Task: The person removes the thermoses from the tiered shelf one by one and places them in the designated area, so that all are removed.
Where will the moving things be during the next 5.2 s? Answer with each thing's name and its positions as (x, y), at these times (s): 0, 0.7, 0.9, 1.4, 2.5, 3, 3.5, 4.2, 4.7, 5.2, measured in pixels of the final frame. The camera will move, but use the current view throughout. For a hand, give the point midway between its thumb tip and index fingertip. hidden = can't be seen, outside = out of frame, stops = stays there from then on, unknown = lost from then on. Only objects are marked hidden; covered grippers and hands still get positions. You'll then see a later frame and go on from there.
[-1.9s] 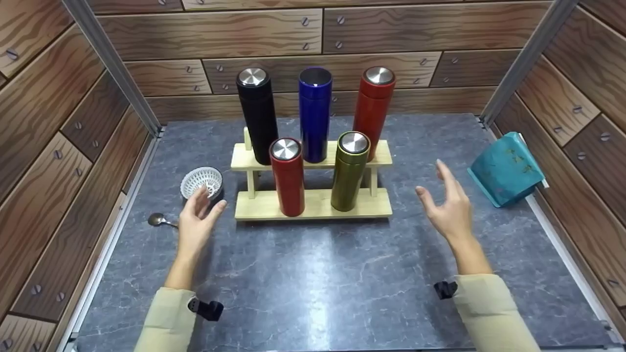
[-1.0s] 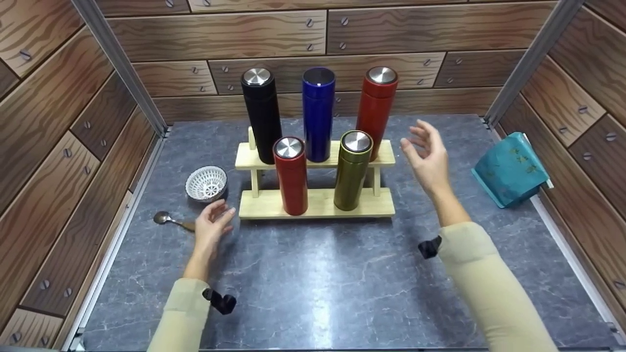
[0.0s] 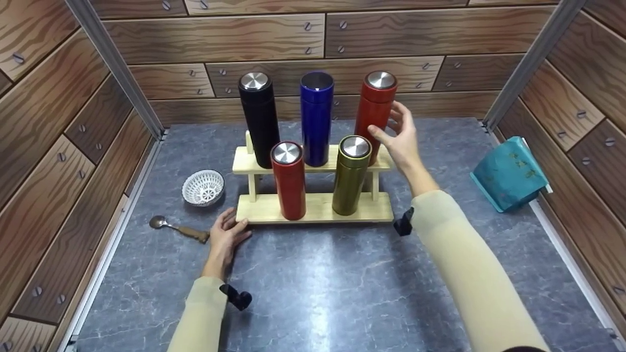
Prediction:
red thermos with silver lid: (374, 115) (384, 117) (393, 116) (418, 118) (427, 152) (421, 161) (412, 167) (407, 164) (403, 151) (403, 151)
right hand: (387, 121) (391, 118) (401, 117) (426, 118) (437, 150) (431, 159) (423, 164) (429, 162) (447, 151) (457, 140)

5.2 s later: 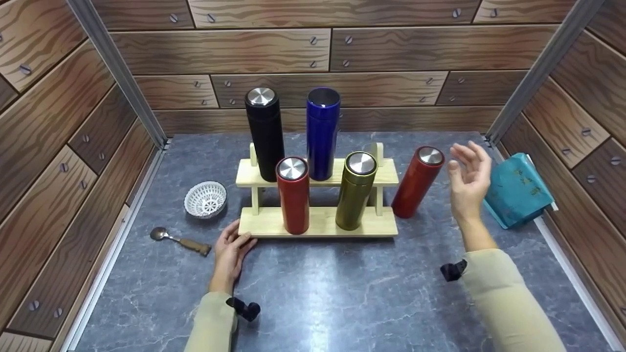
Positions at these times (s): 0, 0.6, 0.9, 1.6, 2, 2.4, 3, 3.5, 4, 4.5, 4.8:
blue thermos: (322, 134) (322, 134) (322, 134) (322, 134) (322, 134) (322, 134) (323, 135) (333, 132) (352, 125) (379, 116) (396, 114)
right hand: (464, 158) (427, 137) (403, 128) (361, 120) (345, 115) (337, 115) (332, 118) (343, 114) (365, 107) (395, 100) (412, 98)

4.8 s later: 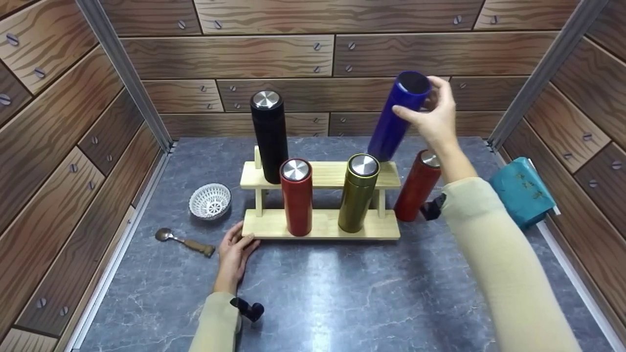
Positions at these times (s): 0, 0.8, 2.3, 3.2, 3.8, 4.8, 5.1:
blue thermos: (398, 117) (443, 117) (455, 178) (448, 191) stops
right hand: (414, 102) (461, 106) (474, 162) (470, 177) (479, 174) (486, 150) (471, 142)

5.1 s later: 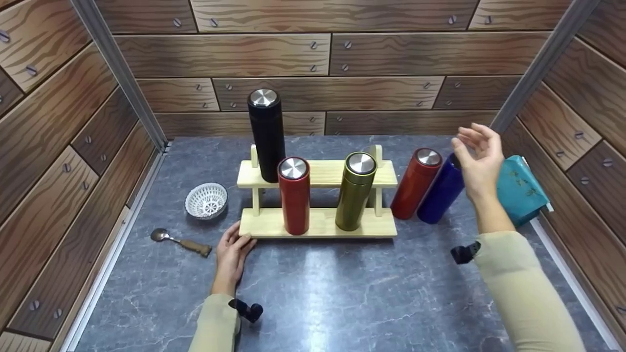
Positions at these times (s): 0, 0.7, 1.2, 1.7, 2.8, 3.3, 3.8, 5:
black thermos with silver lid: (267, 135) (267, 135) (267, 135) (267, 135) (267, 135) (267, 136) (267, 135) (297, 126)
right hand: (467, 140) (427, 123) (395, 121) (366, 121) (305, 119) (288, 115) (278, 114) (308, 108)

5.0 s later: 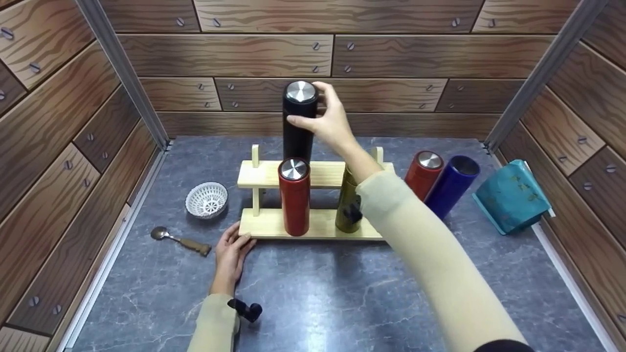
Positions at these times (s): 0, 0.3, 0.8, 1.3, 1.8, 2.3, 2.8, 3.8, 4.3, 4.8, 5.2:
black thermos with silver lid: (298, 127) (317, 124) (337, 121) (368, 113) (396, 112) (431, 115) (460, 114) (498, 149) (493, 170) (488, 183) (480, 192)
right hand: (309, 109) (329, 105) (352, 103) (386, 98) (416, 97) (451, 100) (482, 102) (514, 135) (511, 155) (508, 166) (503, 175)

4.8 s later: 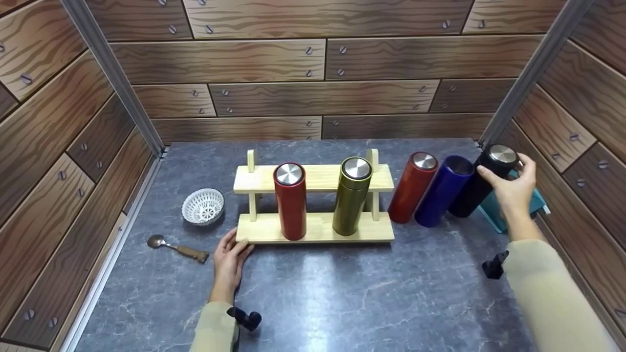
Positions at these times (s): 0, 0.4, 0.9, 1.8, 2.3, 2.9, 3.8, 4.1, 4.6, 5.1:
black thermos with silver lid: (482, 182) (475, 191) stops
right hand: (502, 165) (497, 174) (495, 176) (497, 194) (486, 208) (467, 217) (414, 221) (398, 215) (377, 197) (364, 187)

